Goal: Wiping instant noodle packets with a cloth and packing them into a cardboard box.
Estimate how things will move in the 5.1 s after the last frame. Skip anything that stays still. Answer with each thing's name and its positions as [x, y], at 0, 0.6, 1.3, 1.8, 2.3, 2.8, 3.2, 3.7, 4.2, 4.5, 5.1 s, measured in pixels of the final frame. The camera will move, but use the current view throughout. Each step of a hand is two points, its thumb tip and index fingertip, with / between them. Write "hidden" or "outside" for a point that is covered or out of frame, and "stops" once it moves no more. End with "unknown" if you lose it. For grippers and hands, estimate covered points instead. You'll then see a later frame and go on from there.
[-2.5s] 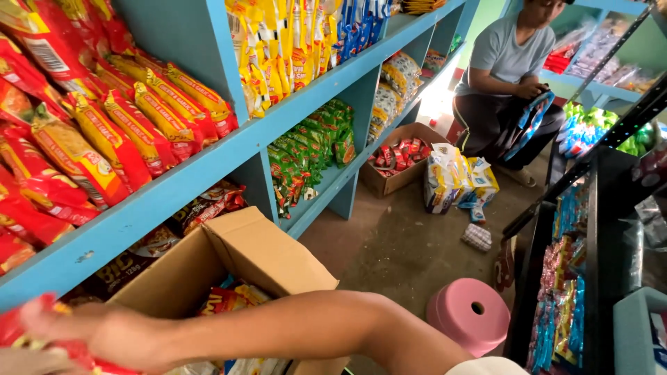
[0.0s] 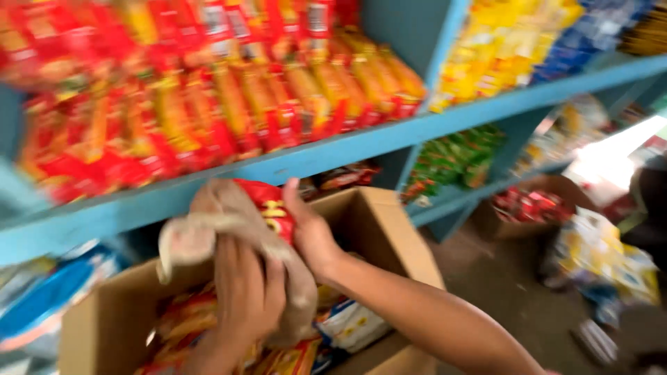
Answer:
brown star-patterned cloth: [248, 245] [233, 255] [275, 262] [228, 270] [277, 257] [250, 255] [246, 254] [256, 258] [223, 264] [248, 263] [240, 258]
red Ho-Mi noodle packet: [266, 210] [255, 219] [265, 200] [247, 245] [295, 184] [268, 204] [269, 214] [270, 196] [276, 188] [278, 184] [256, 216]
left hand: [280, 266]/[253, 232] [266, 254]/[237, 222] [330, 311]/[300, 280] [216, 235]/[184, 201] [337, 308]/[316, 267] [293, 283]/[267, 241] [265, 260]/[230, 218] [309, 298]/[284, 256] [229, 239]/[195, 206] [309, 314]/[287, 259] [297, 299]/[270, 267]
right hand: [293, 182]/[247, 196] [270, 198]/[236, 232] [310, 166]/[270, 186] [249, 215]/[225, 242] [330, 142]/[285, 163] [289, 173]/[251, 187] [276, 175]/[239, 198] [298, 165]/[278, 188] [258, 202]/[239, 239] [310, 175]/[310, 168] [288, 201]/[244, 221]

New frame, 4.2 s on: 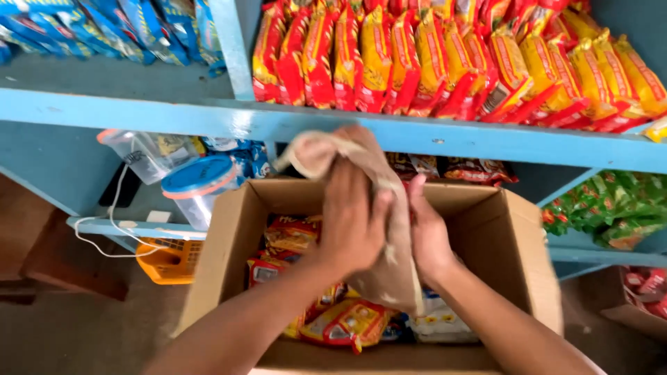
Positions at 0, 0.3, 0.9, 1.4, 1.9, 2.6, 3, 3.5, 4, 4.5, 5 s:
brown star-patterned cloth: [375, 214] [408, 223] [390, 215] [376, 231] [384, 219] [375, 225] [398, 235] [369, 239] [393, 223] [376, 249] [341, 244]
red Ho-Mi noodle packet: [426, 163] [424, 161] [414, 182] [397, 212] [415, 195] [417, 187] [419, 183] [393, 247] [408, 170] [432, 188] [392, 167]
left hand: [393, 193]/[369, 152] [466, 299]/[442, 236] [428, 277]/[411, 235] [387, 220]/[365, 183] [406, 217]/[383, 167] [373, 198]/[360, 163] [448, 290]/[420, 249] [361, 190]/[342, 149] [433, 277]/[402, 245] [400, 208]/[393, 177] [321, 150]/[349, 163]
right hand: [428, 170]/[392, 197] [467, 164]/[462, 157] [454, 180]/[397, 182] [438, 188]/[398, 198] [445, 170]/[394, 187] [415, 193]/[369, 201] [465, 172]/[399, 166] [413, 185]/[361, 200] [470, 167]/[419, 180] [514, 163]/[442, 150] [384, 205]/[392, 166]

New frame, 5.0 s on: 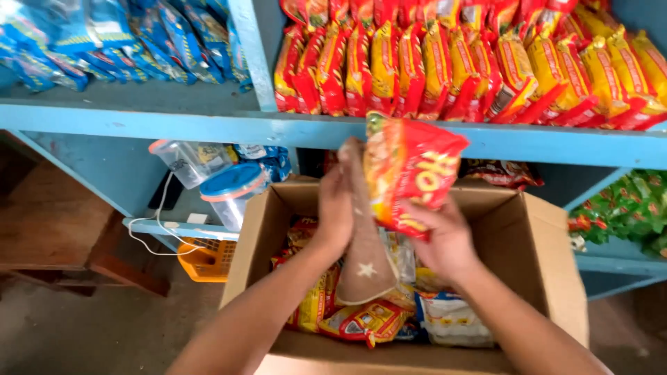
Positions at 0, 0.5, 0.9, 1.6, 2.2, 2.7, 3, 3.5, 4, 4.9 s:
brown star-patterned cloth: [363, 240] [374, 254] [390, 252] [386, 182] [382, 216] [338, 235] [365, 223] [364, 230] [378, 231] [352, 249]
red Ho-Mi noodle packet: [410, 172] [393, 192] [404, 174] [413, 216] [417, 209] [392, 204] [402, 201] [414, 194] [431, 166] [416, 183]
left hand: [345, 157]/[370, 168] [374, 171]/[362, 147] [368, 163]/[364, 146] [409, 239]/[393, 191] [409, 210]/[387, 188] [331, 151]/[366, 164] [346, 143]/[344, 188] [369, 161]/[374, 156] [385, 176]/[393, 181] [378, 173]/[383, 165]
right hand: [402, 205]/[410, 171] [392, 225]/[387, 190] [422, 199]/[413, 165] [390, 241]/[383, 201] [408, 241]/[399, 218] [392, 228]/[393, 195] [397, 229]/[398, 188] [420, 206]/[416, 171] [451, 184]/[455, 151] [437, 186]/[439, 156]

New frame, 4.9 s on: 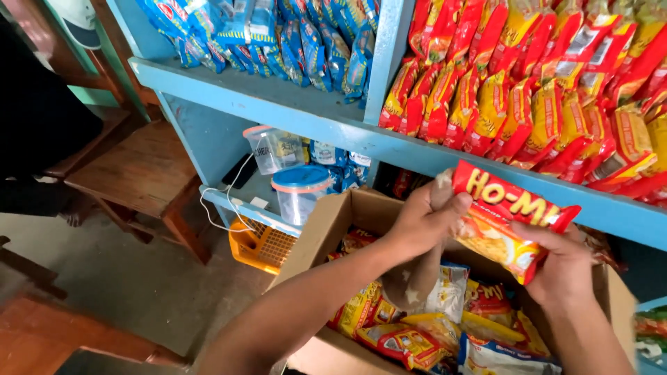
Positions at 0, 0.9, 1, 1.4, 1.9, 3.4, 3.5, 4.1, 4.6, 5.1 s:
brown star-patterned cloth: [419, 266] [461, 184] [454, 226] [481, 278] [494, 269] [518, 276] [519, 290] [394, 308] [404, 301] [376, 277]
red Ho-Mi noodle packet: [505, 219] [508, 231] [491, 241] outside outside outside stops
open cardboard box: [453, 302] [453, 302] [453, 302] [453, 302] [453, 302] [453, 302] [453, 302] [448, 315] [459, 330] [438, 317]
left hand: [466, 200]/[470, 194] [493, 226]/[484, 199] [469, 192]/[465, 188] [512, 251]/[507, 247] [529, 277]/[518, 264] [531, 294]/[531, 279] [510, 276]/[548, 253] [409, 263]/[406, 267] [408, 261]/[405, 262] [421, 273]/[417, 267]
right hand: [520, 229]/[528, 201] [486, 240]/[499, 219] [492, 239]/[490, 218] outside outside outside outside outside/[519, 350] outside [483, 317]/[489, 300]

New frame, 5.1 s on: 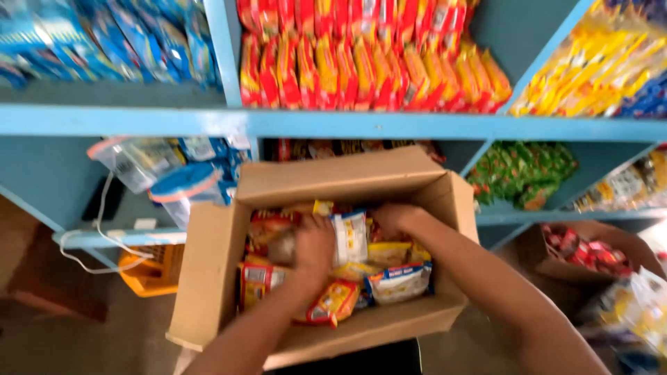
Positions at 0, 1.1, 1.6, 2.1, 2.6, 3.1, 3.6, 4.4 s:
brown star-patterned cloth: [285, 247] [308, 278] [321, 278] [310, 246] [333, 193] [333, 170] [367, 169] [348, 201]
red Ho-Mi noodle packet: hidden [367, 212] [368, 194] [377, 130] [351, 155] [370, 138] [389, 139] [376, 165]
left hand: [321, 228]/[316, 224] [358, 295]/[352, 287] [362, 295]/[355, 288] [363, 265]/[366, 257] [338, 205]/[318, 176] [380, 211]/[373, 173] [362, 138]/[355, 121] [358, 152]/[345, 132]
right hand: [375, 241]/[376, 226] [401, 250]/[392, 242] [419, 226]/[399, 209] [405, 146]/[391, 127] [365, 165]/[354, 149] [396, 149]/[368, 152] [381, 151]/[367, 162] [378, 148]/[370, 155]

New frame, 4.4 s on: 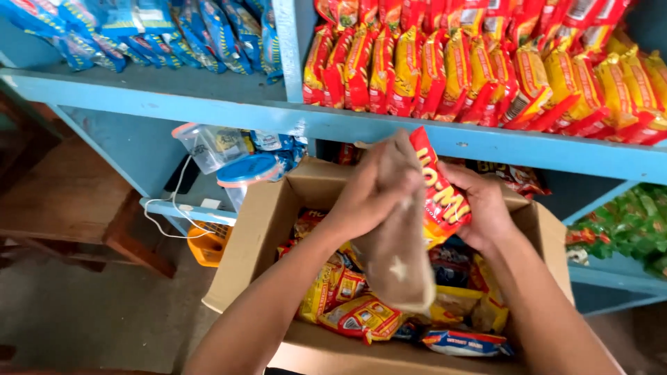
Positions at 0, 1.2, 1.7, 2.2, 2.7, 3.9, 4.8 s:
brown star-patterned cloth: [396, 229] [388, 215] [380, 212] [379, 210] [376, 225] [382, 218] [404, 179]
red Ho-Mi noodle packet: [438, 193] [452, 162] [450, 162] [435, 161] [429, 189] [435, 170] [460, 138]
left hand: [417, 172]/[407, 145] [413, 158]/[408, 157] [414, 160]/[403, 158] [389, 144]/[384, 170] [398, 140]/[385, 164] [394, 143]/[387, 161] [454, 208]/[450, 156]
right hand: [446, 166]/[436, 173] [480, 140]/[458, 146] [491, 137]/[461, 138] [448, 173]/[442, 143] [432, 200]/[419, 160] [441, 177]/[437, 152] [505, 147]/[453, 155]

